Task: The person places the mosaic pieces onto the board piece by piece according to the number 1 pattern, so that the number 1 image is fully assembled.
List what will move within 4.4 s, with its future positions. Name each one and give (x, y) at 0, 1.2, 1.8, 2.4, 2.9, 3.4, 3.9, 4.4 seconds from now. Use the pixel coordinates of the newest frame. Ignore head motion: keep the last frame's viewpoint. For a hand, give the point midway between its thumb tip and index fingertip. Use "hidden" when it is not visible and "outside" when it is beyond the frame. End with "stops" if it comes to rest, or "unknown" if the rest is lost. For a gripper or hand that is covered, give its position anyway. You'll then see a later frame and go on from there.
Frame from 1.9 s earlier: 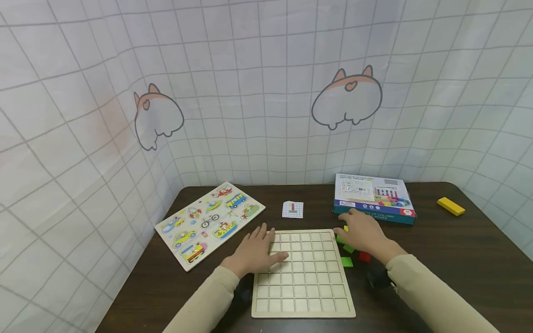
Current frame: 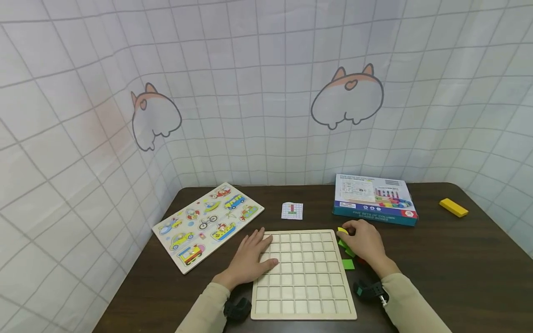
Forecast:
yellow quarter-circle mosaic tile: (342, 230) (345, 227) (319, 234) (301, 242) (290, 244) (287, 246) stops
right hand: (337, 229) (341, 226) (317, 232) (298, 239) (288, 241) stops

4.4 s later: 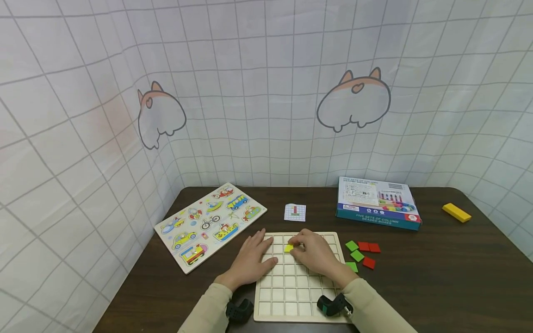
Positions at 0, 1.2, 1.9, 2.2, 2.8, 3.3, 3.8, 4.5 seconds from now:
right hand: (288, 244) (312, 239) (336, 234) (344, 235) (353, 239) (352, 240) (351, 239) (354, 235)

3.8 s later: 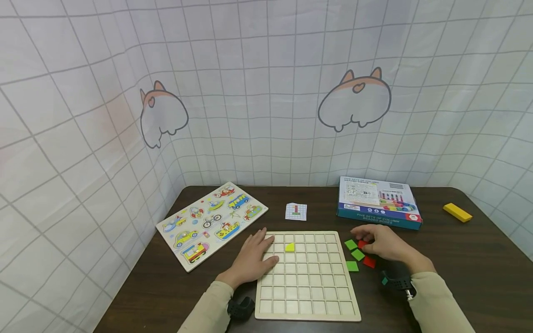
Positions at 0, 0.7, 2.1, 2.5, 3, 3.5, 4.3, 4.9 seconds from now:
red square mosaic tile: (362, 244) (364, 246) (357, 238) (348, 239) (337, 239) (325, 244) (308, 246) (301, 247)
right hand: (352, 239) (355, 234) (352, 236) (344, 236) (332, 236) (321, 241) (305, 243) (299, 244)

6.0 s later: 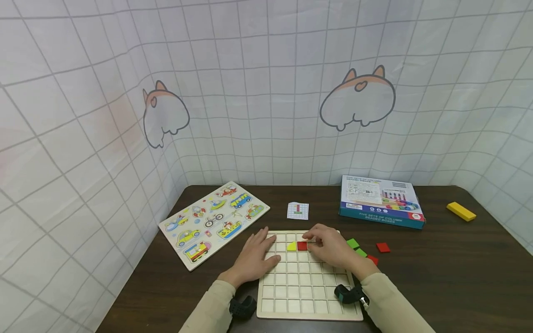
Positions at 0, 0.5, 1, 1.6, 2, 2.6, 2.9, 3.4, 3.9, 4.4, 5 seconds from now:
red square mosaic tile: (383, 247) (383, 247) (383, 247) (383, 247) (383, 247) (383, 247) (383, 247) (382, 248) (381, 248) (379, 244) (362, 240)
right hand: (304, 239) (321, 236) (341, 232) (363, 228) (369, 230) (377, 237) (378, 241) (376, 245) (376, 245) (373, 243) (357, 238)

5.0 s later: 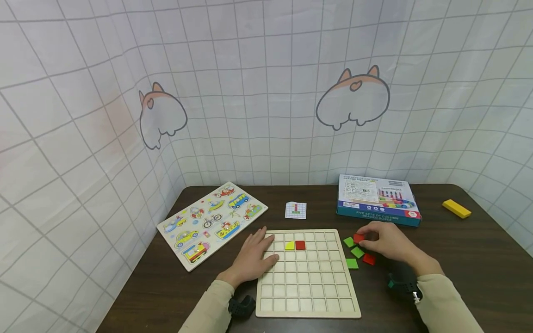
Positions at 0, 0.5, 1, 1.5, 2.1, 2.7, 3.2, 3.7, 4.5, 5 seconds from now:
red square mosaic tile: (359, 238) (347, 241) (338, 244) (329, 249) (321, 253) (316, 254) (311, 254) (305, 255) (302, 255) (301, 255)
right hand: (354, 236) (343, 239) (333, 243) (325, 247) (317, 251) (313, 252) (307, 252) (302, 252) stops

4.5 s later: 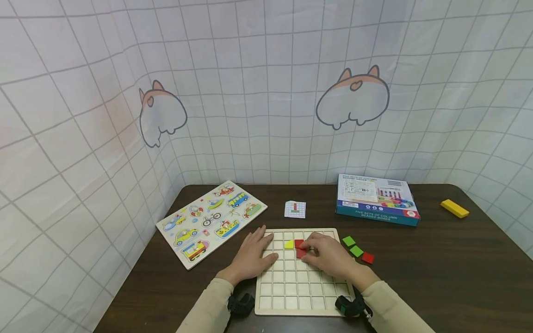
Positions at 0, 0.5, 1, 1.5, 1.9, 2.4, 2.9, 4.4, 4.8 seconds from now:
right hand: (298, 251) (297, 251) (304, 246) (317, 241) (323, 246) (331, 240) (347, 236) (361, 253) (363, 249)

